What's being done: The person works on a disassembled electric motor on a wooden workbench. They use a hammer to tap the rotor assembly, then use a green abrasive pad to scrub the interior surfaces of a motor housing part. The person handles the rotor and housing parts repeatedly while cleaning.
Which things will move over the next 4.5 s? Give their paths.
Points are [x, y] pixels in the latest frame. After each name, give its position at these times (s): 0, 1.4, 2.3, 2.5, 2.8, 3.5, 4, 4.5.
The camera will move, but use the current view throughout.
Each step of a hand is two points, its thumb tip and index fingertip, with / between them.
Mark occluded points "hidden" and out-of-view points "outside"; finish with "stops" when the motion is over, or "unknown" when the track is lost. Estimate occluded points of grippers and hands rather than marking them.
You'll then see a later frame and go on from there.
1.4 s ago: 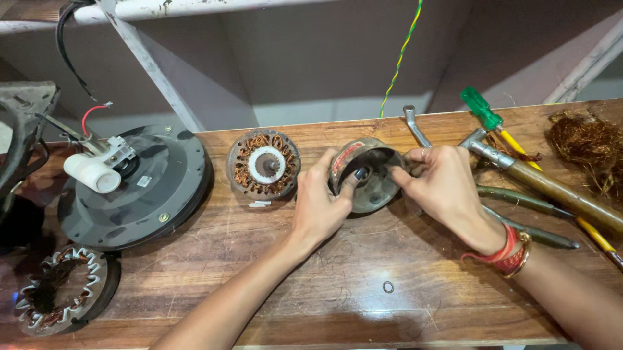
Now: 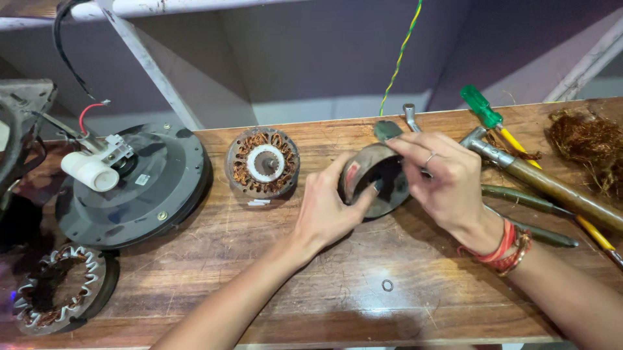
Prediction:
round metal motor housing cover: [376, 181] [371, 181] [376, 183] [374, 181] [379, 186] [384, 191] [377, 188] [379, 189]
green abrasive pad: [388, 132] [403, 141] [395, 137] [398, 136] [394, 136] [389, 147] [402, 146] [397, 142]
left hand: [370, 190]/[363, 159] [350, 184]/[355, 161] [361, 183]/[359, 156] [360, 180]/[362, 152] [366, 186]/[364, 160] [358, 189]/[368, 165] [346, 184]/[353, 154] [347, 185]/[360, 156]
right hand: [406, 161]/[393, 142] [398, 161]/[398, 142] [406, 159]/[398, 140] [402, 159]/[399, 142] [405, 158]/[402, 145] [398, 162]/[401, 154] [400, 167]/[408, 153] [397, 169]/[403, 148]

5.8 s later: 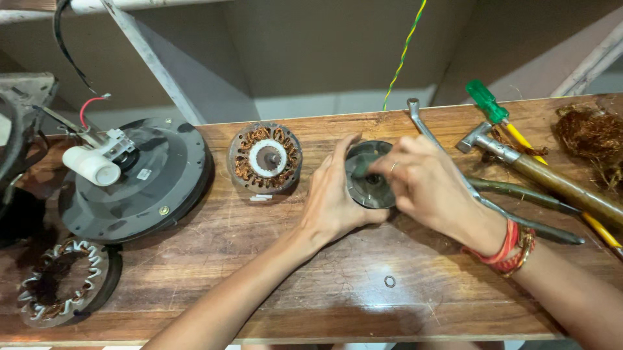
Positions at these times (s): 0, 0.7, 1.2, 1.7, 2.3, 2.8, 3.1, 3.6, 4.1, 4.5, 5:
round metal motor housing cover: [375, 174] [375, 174] [374, 175] [374, 176] [374, 176] [374, 176] [374, 175] [380, 177] [371, 150] [398, 144] [382, 161]
green abrasive pad: [363, 169] [373, 166] [366, 172] [361, 184] [368, 177] [368, 171] [363, 175] [417, 134] [420, 144] [423, 154] hidden
copper-wound motor stator with rotor: [265, 159] [265, 159] [265, 159] [265, 159] [265, 159] [265, 159] [265, 159] [265, 159] [265, 159] [265, 159] [276, 155]
left hand: [385, 214]/[356, 134] [385, 212]/[356, 134] [385, 216]/[357, 132] [384, 217]/[359, 132] [386, 217]/[359, 134] [385, 216]/[358, 134] [385, 217]/[358, 133] [390, 213]/[361, 132] [371, 164]/[353, 126] [377, 192]/[345, 91] [275, 204]/[273, 106]
right hand: [395, 188]/[372, 175] [392, 187]/[378, 174] [392, 189]/[378, 178] [390, 190]/[375, 179] [387, 191]/[375, 180] [390, 188]/[379, 179] [389, 190]/[376, 179] [427, 146]/[420, 139] [385, 205]/[401, 99] [384, 185]/[425, 77] [377, 204]/[380, 114]

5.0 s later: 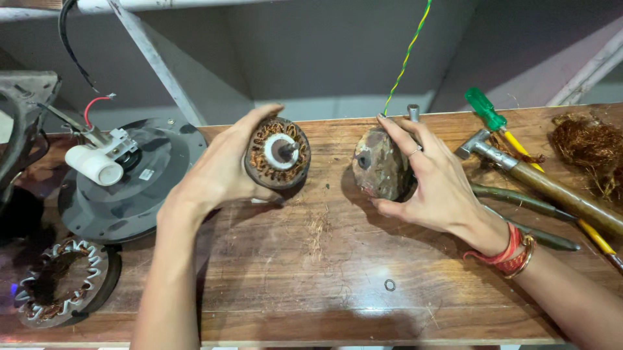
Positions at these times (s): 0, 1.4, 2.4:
round metal motor housing cover: [383, 163] [360, 147] [356, 143]
copper-wound motor stator with rotor: [277, 156] [350, 186] [346, 184]
left hand: [275, 205]/[274, 107] [365, 207]/[346, 138] [369, 203]/[341, 133]
right hand: [378, 205]/[382, 116] [376, 191]/[322, 97] [356, 184]/[329, 103]

